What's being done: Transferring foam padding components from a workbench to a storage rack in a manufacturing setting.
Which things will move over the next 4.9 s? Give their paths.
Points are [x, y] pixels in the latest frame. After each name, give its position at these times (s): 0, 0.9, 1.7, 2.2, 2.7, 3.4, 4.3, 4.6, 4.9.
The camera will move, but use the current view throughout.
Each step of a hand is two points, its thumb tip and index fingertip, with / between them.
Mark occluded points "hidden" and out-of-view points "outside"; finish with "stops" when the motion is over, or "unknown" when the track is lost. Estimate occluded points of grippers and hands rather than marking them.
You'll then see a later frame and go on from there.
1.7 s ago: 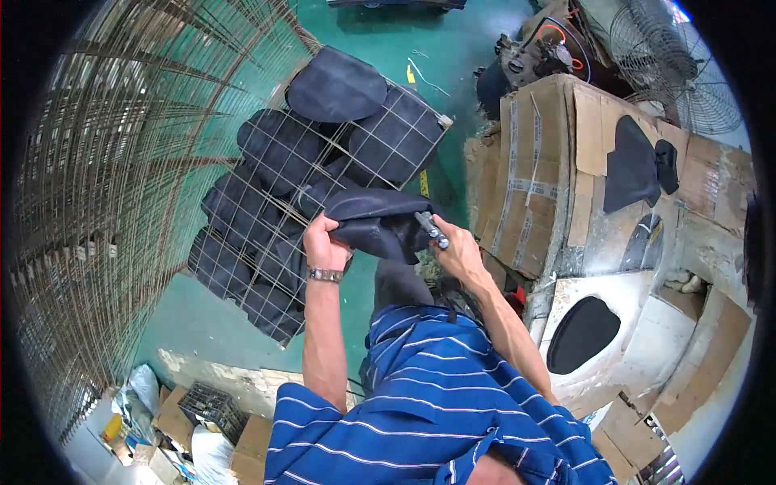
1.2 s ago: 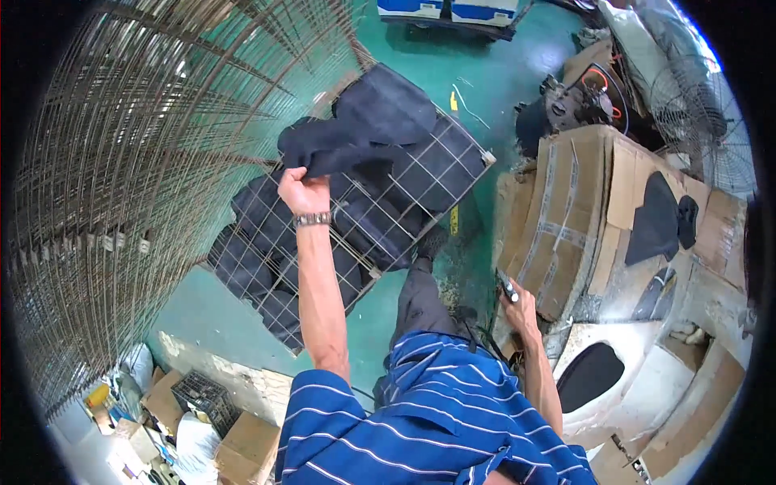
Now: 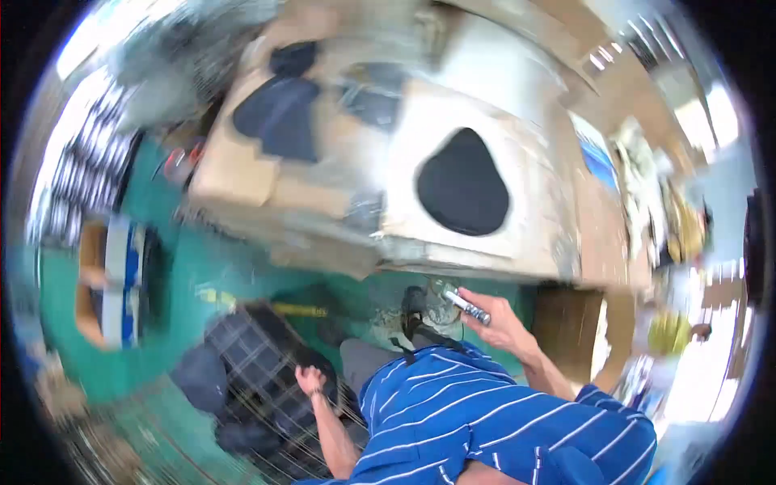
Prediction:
silver spray gun: [467, 307] [591, 269] [576, 248] [592, 277] [594, 301] [595, 301] [562, 263] [539, 264] [503, 299]
black saddle-shaped pad: [463, 186] [463, 186] [463, 186] [463, 186] [463, 186] [467, 183] [510, 83] [386, 194] [315, 381]
left hand: [313, 364]/[302, 361] [346, 321]/[342, 316] [347, 314]/[343, 308] [342, 328]/[344, 323] [364, 295]/[360, 288] [415, 202]/[410, 192] [479, 88]/[477, 73] [359, 256]/[341, 220] [328, 421]/[304, 404]
right hand: [466, 319]/[463, 292] [585, 284]/[594, 247] [571, 262]/[579, 229] [585, 287]/[593, 256] [590, 311]/[595, 275] [588, 313]/[595, 284] [562, 268]/[556, 250] [544, 273]/[530, 253] [511, 308]/[491, 291]

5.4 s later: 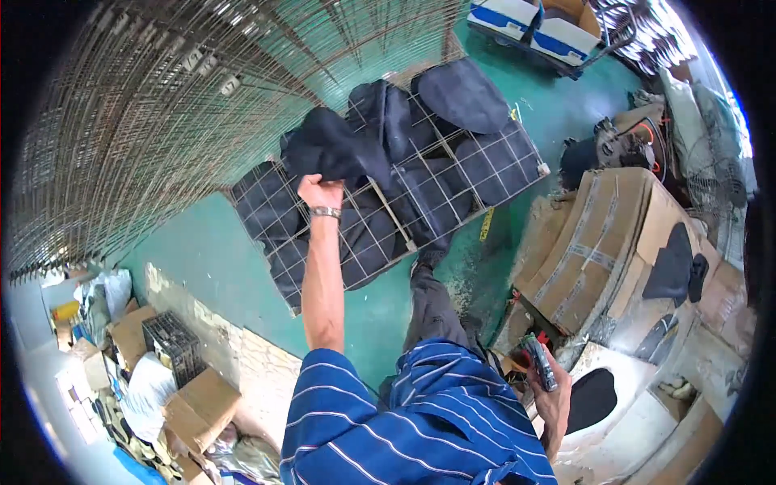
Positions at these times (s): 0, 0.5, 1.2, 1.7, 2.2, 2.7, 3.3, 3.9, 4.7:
silver spray gun: [540, 363] [542, 376] outside outside outside outside outside outside [521, 479]
black saddle-shaped pad: [333, 149] [311, 163] stops
black saddle-shaped pad: [589, 399] [589, 399] [589, 399] [589, 399] [589, 399] [589, 399] [589, 399] [589, 399] [606, 414]
left hand: [317, 175]/[318, 162] [427, 249]/[427, 249] [468, 267]/[468, 268] [504, 285]/[503, 281] [506, 275]/[505, 274] [507, 280]/[505, 278] [514, 285]/[512, 283] [584, 347]/[591, 343] [616, 400]/[619, 399]
right hand: [531, 374]/[542, 350] [536, 386]/[550, 364] outside outside outside [546, 483]/outside outside [526, 484]/outside [517, 477]/[530, 477]

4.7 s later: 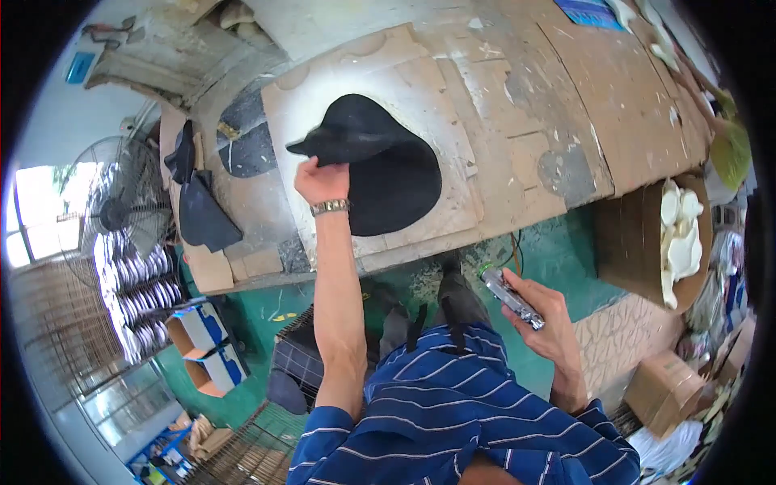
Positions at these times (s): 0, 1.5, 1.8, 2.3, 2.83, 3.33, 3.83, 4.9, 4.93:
silver spray gun: [513, 299] [397, 475] [399, 472] [402, 464] [420, 419] [479, 347] [488, 338] [502, 341] [498, 347]
black saddle-shaped pad: [348, 136] [457, 468] [448, 480] [436, 460] stops
left hand: [316, 158]/[315, 142] outside outside [402, 423]/[401, 419] [399, 384]/[403, 384] [364, 349]/[364, 344] [375, 351]/[378, 350] [360, 337]/[362, 333] [359, 338]/[361, 333]
right hand: [509, 313]/[508, 270] [404, 480]/[389, 469] [407, 477]/[392, 465] [409, 470]/[395, 456] [423, 428]/[411, 407] [479, 361]/[468, 325] [488, 350]/[476, 309] [494, 354]/[499, 314] [494, 358]/[498, 319]

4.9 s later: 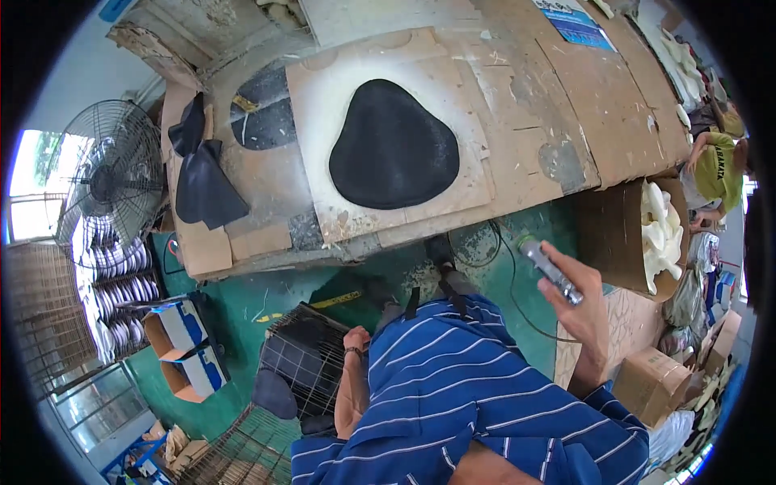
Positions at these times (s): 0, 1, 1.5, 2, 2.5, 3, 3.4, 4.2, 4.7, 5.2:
silver spray gun: [549, 269] [538, 291] [548, 276] [561, 265] [537, 236] [471, 300] [463, 438] [437, 439] [456, 401] [561, 235]
black saddle-shaped pad: [392, 148] [392, 148] [392, 148] [404, 142] [355, 51] [320, 418] outside [470, 444] [460, 434] hidden
left hand: [362, 327]/[363, 322] [366, 307]/[366, 302] [355, 204]/[346, 197] [354, 182]/[350, 182] [287, 132]/[280, 88] [349, 422]/[318, 408] outside [480, 415]/[485, 412] [440, 384]/[439, 385] [378, 352]/[373, 348]
right hand: [546, 283]/[548, 242] [542, 304]/[533, 260] [539, 294]/[545, 246] [552, 279]/[557, 240] [537, 251]/[526, 212] [485, 308]/[453, 291] [473, 441]/[447, 434] [446, 444]/[427, 434] [466, 409]/[443, 393] [552, 259]/[552, 215]

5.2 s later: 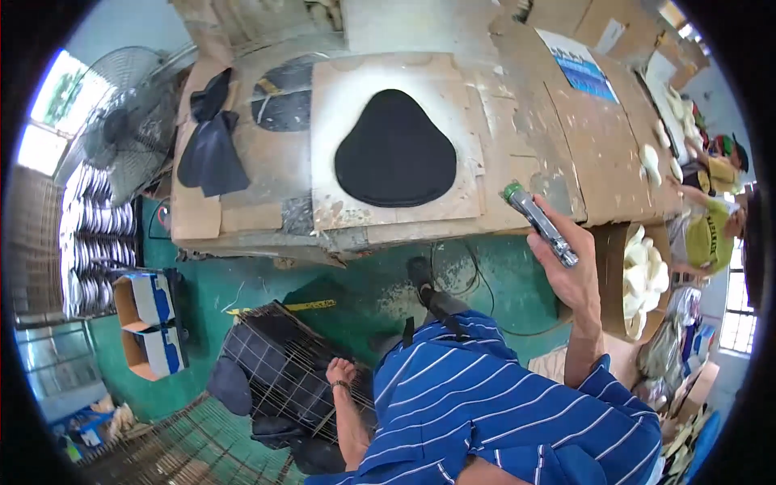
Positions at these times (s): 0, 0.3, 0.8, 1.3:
silver spray gun: [541, 226] [514, 241] [502, 270] [471, 248]
left hand: [342, 357]/[337, 353] [338, 333]/[336, 330] [317, 321]/[318, 318] [327, 307]/[327, 304]
right hand: [531, 248]/[533, 207] [516, 259]/[507, 217] [505, 287]/[499, 237] [466, 269]/[467, 219]

